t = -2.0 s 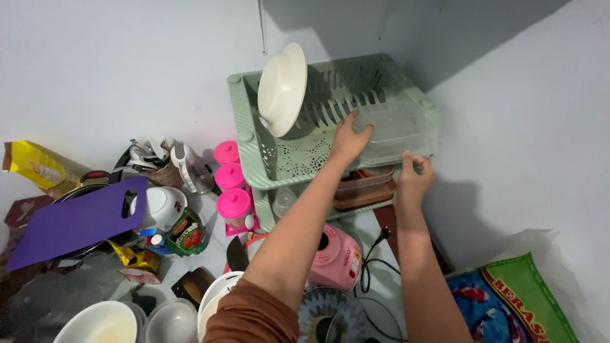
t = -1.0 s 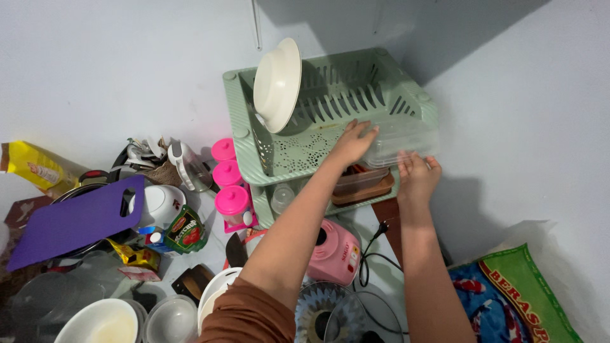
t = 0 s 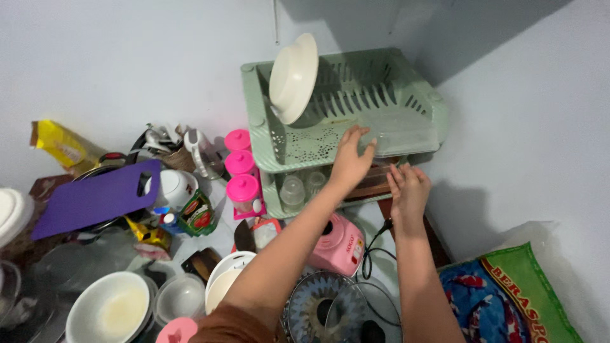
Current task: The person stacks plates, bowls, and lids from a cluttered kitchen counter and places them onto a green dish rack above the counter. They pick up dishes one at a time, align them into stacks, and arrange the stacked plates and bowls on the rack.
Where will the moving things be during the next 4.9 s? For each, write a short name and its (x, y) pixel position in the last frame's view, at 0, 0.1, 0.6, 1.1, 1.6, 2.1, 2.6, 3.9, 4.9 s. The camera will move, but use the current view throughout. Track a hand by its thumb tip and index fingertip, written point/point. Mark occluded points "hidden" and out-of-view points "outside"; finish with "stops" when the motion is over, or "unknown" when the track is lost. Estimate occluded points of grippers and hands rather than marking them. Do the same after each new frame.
brown perforated lid: hidden hidden outside outside outside outside outside (234, 230) (282, 247)
left hand: (375, 139)/(368, 125) (367, 156)/(364, 145) (258, 252)/(260, 243) outside outside outside outside outside outside
right hand: (407, 164)/(407, 166) (402, 176)/(404, 177) (316, 246)/(319, 237) (219, 314)/(216, 307) outside/(208, 317) outside/(218, 325) (222, 318)/(225, 300) (273, 274)/(277, 261) (261, 305)/(266, 298)

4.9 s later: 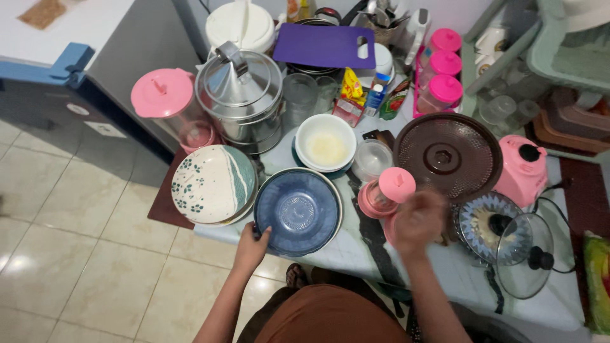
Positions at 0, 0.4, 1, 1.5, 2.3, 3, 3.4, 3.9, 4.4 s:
blue glass plate: (296, 212) (297, 210) (299, 209) (298, 209) (303, 211) (309, 212) (354, 227) (356, 234) (295, 220)
left hand: (272, 224)/(258, 219) (270, 219)/(262, 213) (269, 219)/(258, 207) (270, 225)/(256, 209) (268, 222)/(259, 208) (257, 218)/(258, 212) (271, 224)/(261, 223) (274, 220)/(263, 220) (254, 221)/(242, 222)
right hand: (409, 196)/(419, 192) (321, 205)/(335, 192) (322, 207)/(336, 196) (323, 205)/(338, 186) (324, 202)/(343, 189) (332, 205)/(334, 195) (379, 230)/(381, 220) (383, 238)/(383, 229) (322, 211)/(329, 191)

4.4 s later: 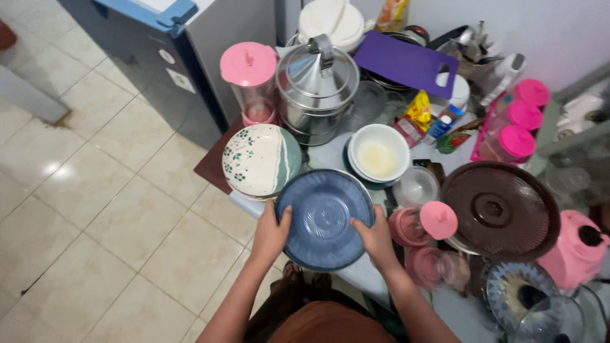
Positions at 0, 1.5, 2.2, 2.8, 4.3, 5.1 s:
blue glass plate: (324, 219) (271, 173) (269, 170) (255, 161) stops
clear greenish glass plate: (324, 207) (324, 207) (324, 207) (331, 216) (255, 156) (254, 157)
left hand: (288, 207)/(276, 203) (254, 161)/(243, 153) (253, 158)/(238, 151) (311, 236)/(319, 202) (240, 159)/(237, 147) (241, 160)/(237, 146)
right hand: (353, 219)/(365, 203) (304, 184)/(317, 180) (317, 188)/(330, 185) (352, 237)/(381, 236) (298, 168)/(305, 165) (299, 169)/(304, 165)

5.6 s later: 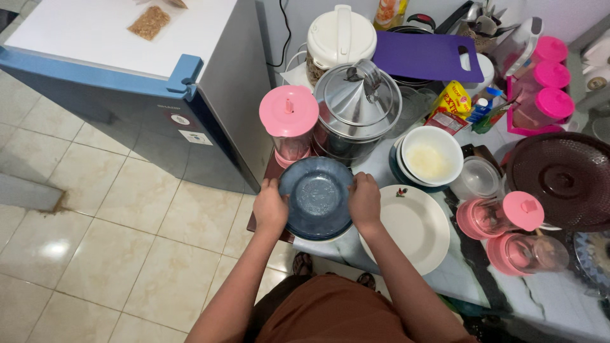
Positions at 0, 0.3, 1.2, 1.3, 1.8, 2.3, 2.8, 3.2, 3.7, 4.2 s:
cream plate with flower motif: (407, 230) (407, 230) (404, 231) (403, 231) (398, 229) (407, 235) (443, 209) (459, 216) (528, 187) outside
left hand: (285, 196)/(277, 183) (285, 197)/(277, 183) (383, 250)/(384, 217) (376, 267)/(384, 226) (367, 271)/(372, 265) (375, 266)/(385, 262) (414, 216)/(420, 215) (440, 192)/(446, 190) (549, 230)/(535, 152) outside
right hand: (351, 187)/(353, 183) (351, 186)/(355, 181) (436, 231)/(446, 231) (436, 232)/(446, 231) (437, 229)/(443, 230) (440, 231)/(441, 232) (449, 238)/(469, 211) (456, 239)/(459, 226) (499, 230)/(497, 223) outside

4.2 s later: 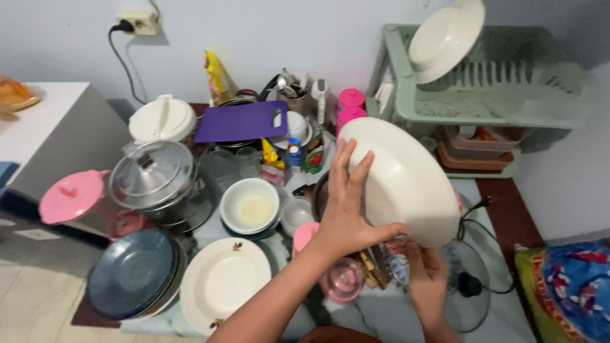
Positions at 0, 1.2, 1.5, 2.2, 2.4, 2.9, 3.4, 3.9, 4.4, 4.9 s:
cream plate with flower motif: (400, 183) (521, 64) (454, 36) (421, 49) (419, 50) (421, 52) (446, 43) stops
left hand: (408, 232)/(370, 153) (411, 115)/(403, 93) (415, 113)/(415, 86) (422, 100)/(425, 76) (423, 102)/(428, 76) (417, 108)/(420, 84) (305, 185)/(306, 171) (234, 271)/(227, 255) (263, 324)/(258, 305) (261, 328)/(257, 302)
right hand: (413, 242)/(404, 236) (514, 104)/(511, 99) (466, 74)/(459, 76) (435, 63)/(431, 72) (430, 63)/(431, 76) (422, 75)/(425, 92) (333, 168)/(334, 174) (256, 261)/(262, 253) (274, 267)/(279, 256) (281, 260)/(285, 253)

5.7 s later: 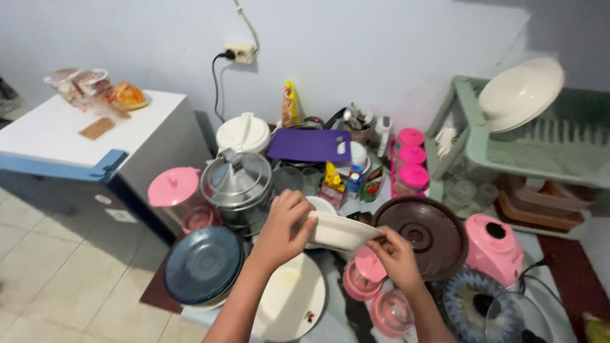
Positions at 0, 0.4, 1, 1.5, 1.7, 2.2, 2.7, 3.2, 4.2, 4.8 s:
cream plate with flower motif: (338, 232) (412, 184) (546, 97) (521, 85) (513, 91) (516, 91) (513, 95) (513, 95) hidden hidden
left hand: (314, 222)/(311, 214) (424, 184)/(400, 138) (533, 134)/(523, 94) (523, 94)/(514, 78) (512, 108)/(503, 91) (507, 118)/(502, 103) (438, 148)/(436, 136) (314, 214)/(311, 204) outside/(282, 332) outside/(284, 331)
right hand: (369, 244)/(371, 236) (433, 224)/(429, 219) (535, 146)/(526, 147) (518, 106)/(514, 114) (509, 112)/(517, 112) (502, 121)/(516, 123) (464, 155)/(472, 153) (342, 219)/(346, 210) outside/(292, 328) (299, 342)/(294, 328)

